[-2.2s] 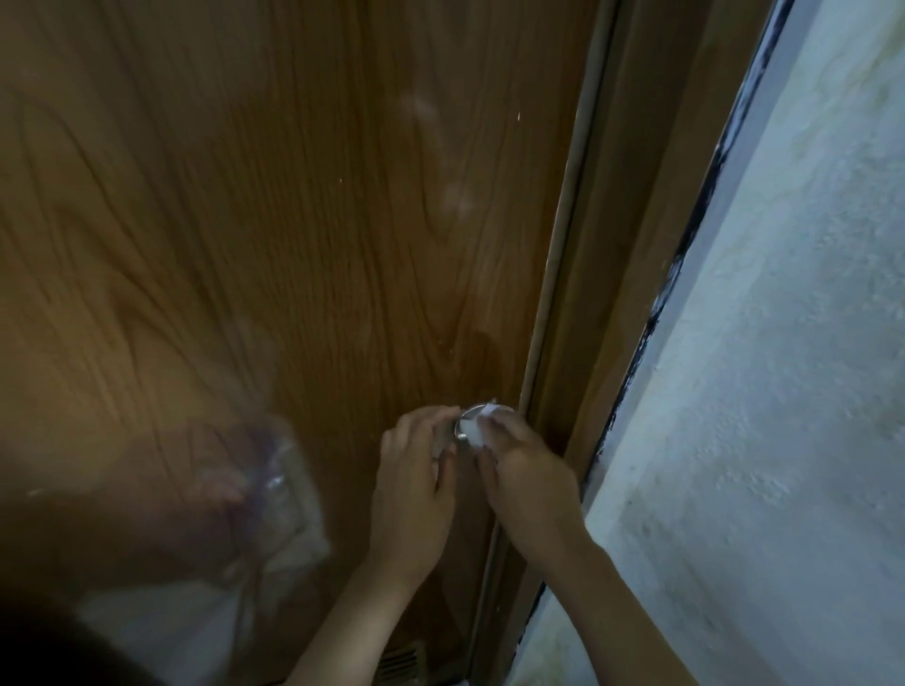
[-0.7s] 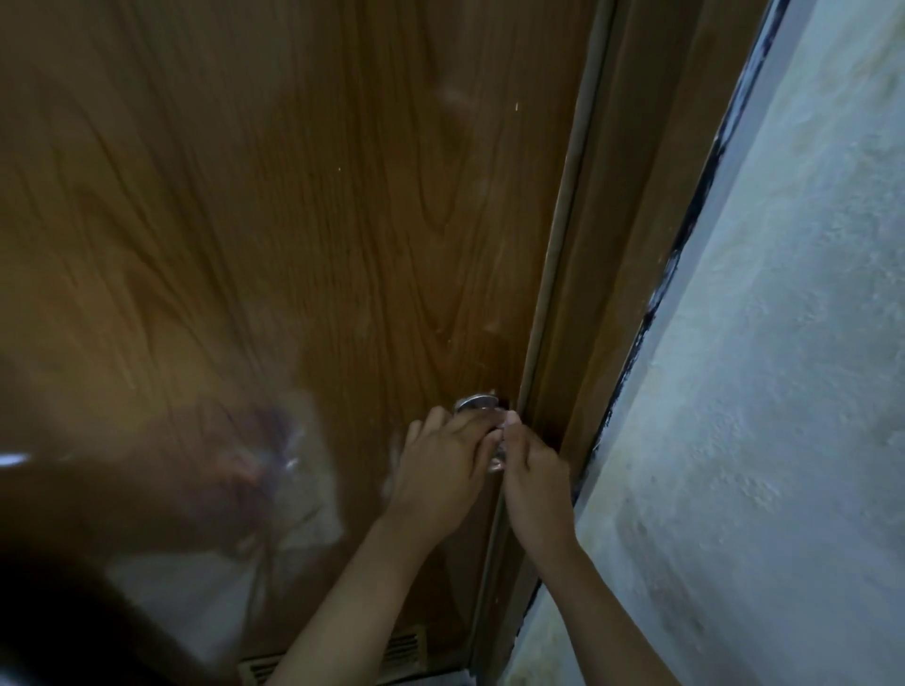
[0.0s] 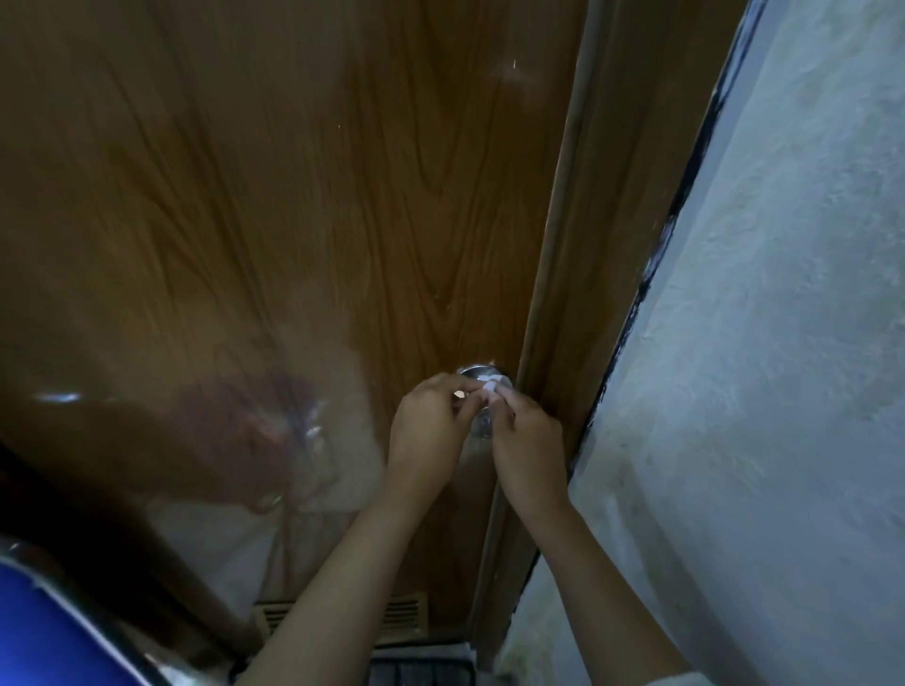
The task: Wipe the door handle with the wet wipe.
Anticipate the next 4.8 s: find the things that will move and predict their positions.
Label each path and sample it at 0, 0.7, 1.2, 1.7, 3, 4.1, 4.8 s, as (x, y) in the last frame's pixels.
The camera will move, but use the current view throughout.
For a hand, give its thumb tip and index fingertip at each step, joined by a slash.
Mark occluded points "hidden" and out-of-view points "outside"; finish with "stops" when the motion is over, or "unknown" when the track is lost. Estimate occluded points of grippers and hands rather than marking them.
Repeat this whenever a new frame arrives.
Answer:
white wet wipe: (491, 386) (483, 392) (490, 404) (472, 421) (472, 432) (466, 425) (460, 417)
left hand: (479, 390)/(484, 384) (462, 393)/(471, 385) (471, 400)/(475, 399) (460, 427)/(464, 410) (470, 404)/(473, 406) (445, 393)/(452, 406) (455, 417)/(439, 380)
right hand: (494, 392)/(485, 380) (484, 412)/(475, 387) (479, 423)/(483, 410) (481, 437)/(479, 422) (498, 380)/(488, 380) (499, 378)/(521, 356) (489, 400)/(487, 374)

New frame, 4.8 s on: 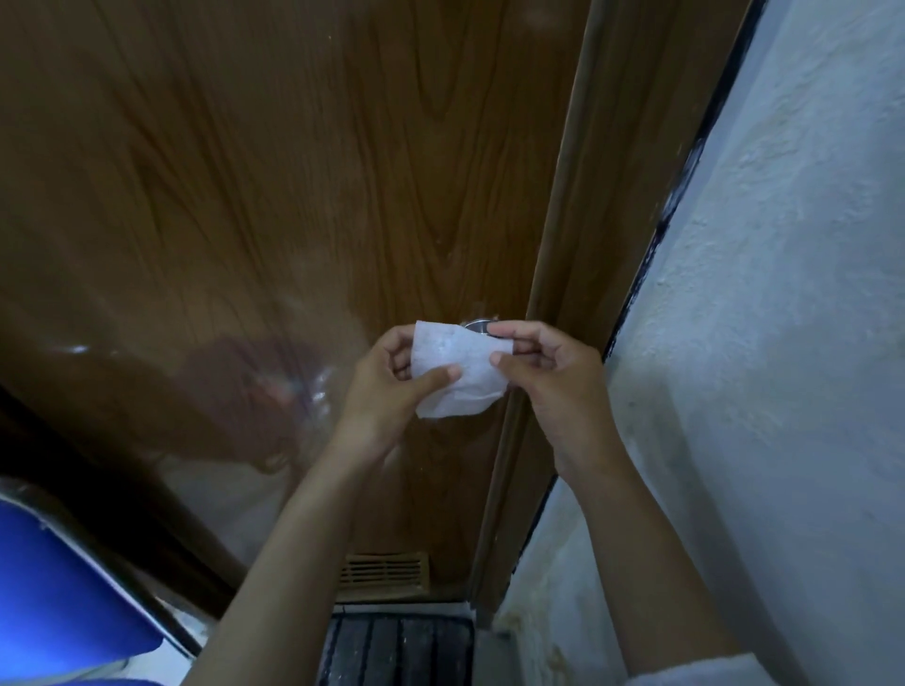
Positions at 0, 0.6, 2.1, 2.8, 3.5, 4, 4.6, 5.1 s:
white wet wipe: (460, 368) (470, 367) (479, 351) (492, 366) (498, 374) (490, 367) (489, 366) (486, 361)
left hand: (455, 369)/(439, 332) (470, 342)/(479, 302) (469, 359)/(492, 371) (510, 345)/(528, 359) (518, 348)/(520, 355) (513, 344)/(530, 351) (510, 342)/(539, 348) (504, 330)/(518, 348)
right hand: (491, 351)/(489, 321) (509, 327)/(505, 329) (477, 357)/(481, 326) (505, 356)/(520, 330) (549, 290)/(536, 278) (519, 322)/(508, 318) (519, 325)/(509, 321) (520, 329)/(508, 328)

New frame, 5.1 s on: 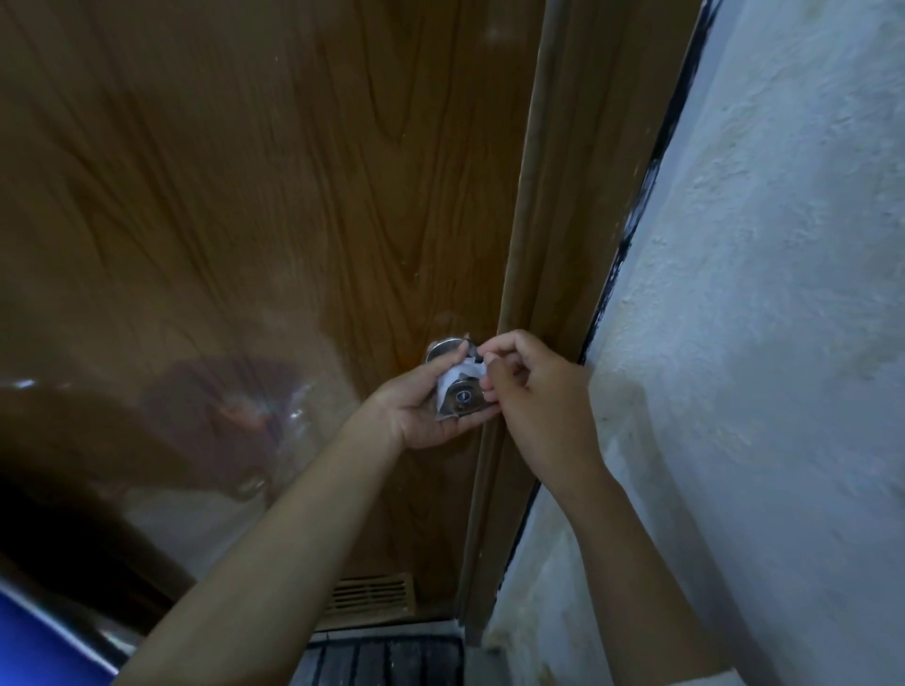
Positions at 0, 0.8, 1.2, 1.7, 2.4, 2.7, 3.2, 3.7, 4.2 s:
white wet wipe: (460, 380) (446, 382) (441, 373) (457, 397) (467, 419) (462, 423) (468, 414) (476, 419) (464, 416)
left hand: (476, 349)/(492, 365) (460, 396)/(457, 394) (441, 389)/(423, 350) (445, 422)/(453, 409) (439, 435)/(453, 416) (432, 416)/(428, 409) (429, 414)/(430, 409) stops
right hand: (490, 350)/(478, 348) (472, 379)/(471, 364) (463, 391)/(474, 383) (464, 402)/(467, 397) (446, 442)/(452, 403) (432, 456)/(454, 405) (429, 446)/(455, 393) (434, 458)/(457, 412) (428, 451)/(446, 404)

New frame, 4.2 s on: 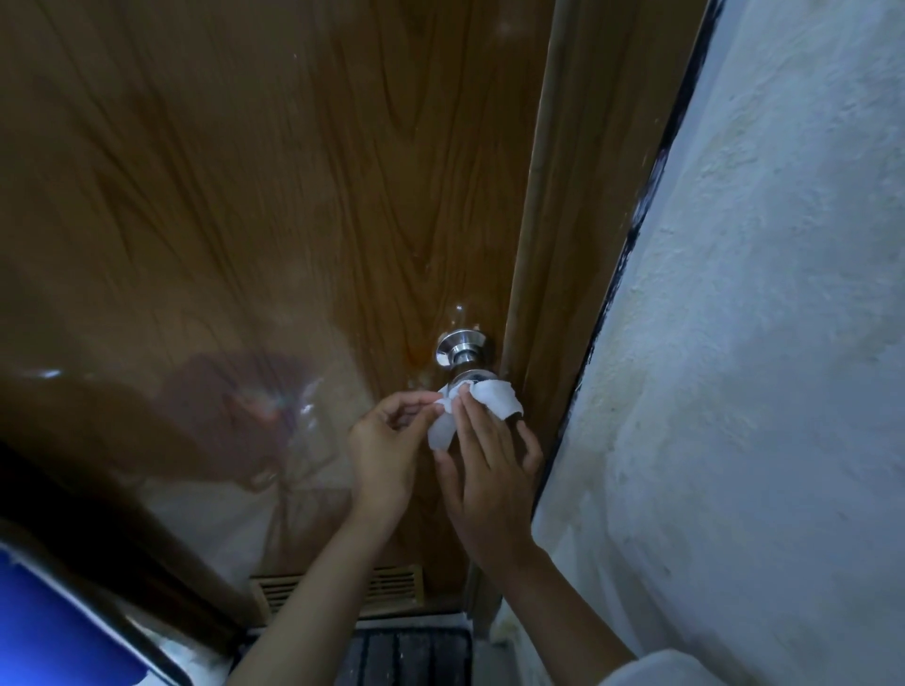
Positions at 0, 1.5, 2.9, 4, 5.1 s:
white wet wipe: (474, 405) (442, 377) (464, 339) (483, 364) (469, 339)
left hand: (435, 405)/(439, 397) (429, 383)/(432, 371) (438, 402)/(459, 349) (436, 359)/(451, 341) (435, 400)/(462, 386)
right hand: (438, 439)/(455, 393) (440, 404)/(446, 368) (450, 353)/(464, 340) (515, 360)/(467, 365) (439, 360)/(453, 344)

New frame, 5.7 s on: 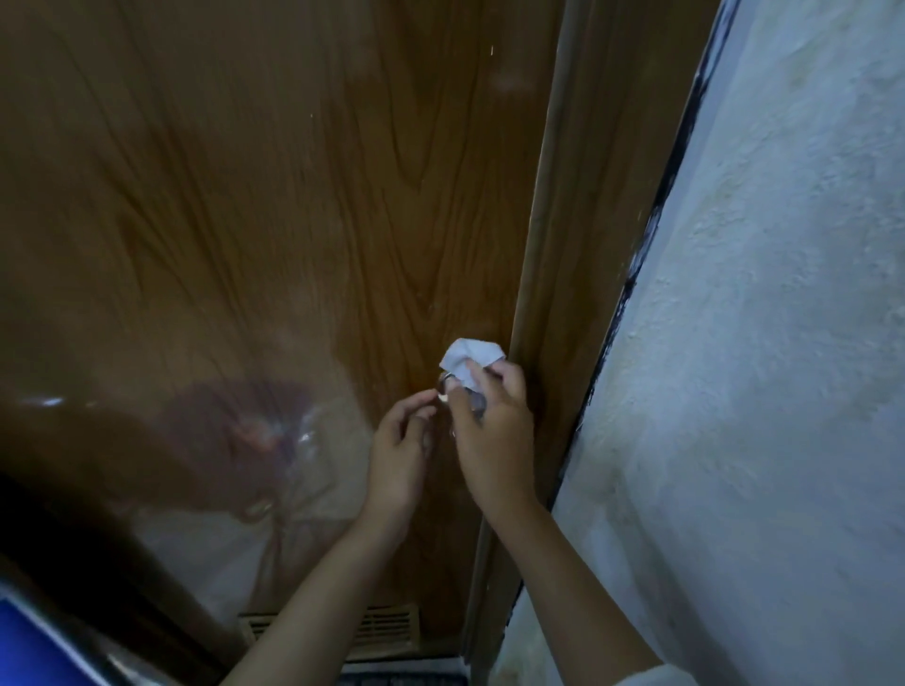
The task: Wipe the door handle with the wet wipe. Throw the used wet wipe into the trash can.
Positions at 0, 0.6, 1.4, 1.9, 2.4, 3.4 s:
white wet wipe: (471, 361) (448, 398) (378, 443) outside outside hidden
left hand: (424, 406)/(441, 391) (439, 386)/(445, 368) (357, 417)/(360, 400) outside outside outside
right hand: (451, 379)/(461, 359) (440, 387)/(450, 361) (378, 449)/(392, 411) outside outside outside

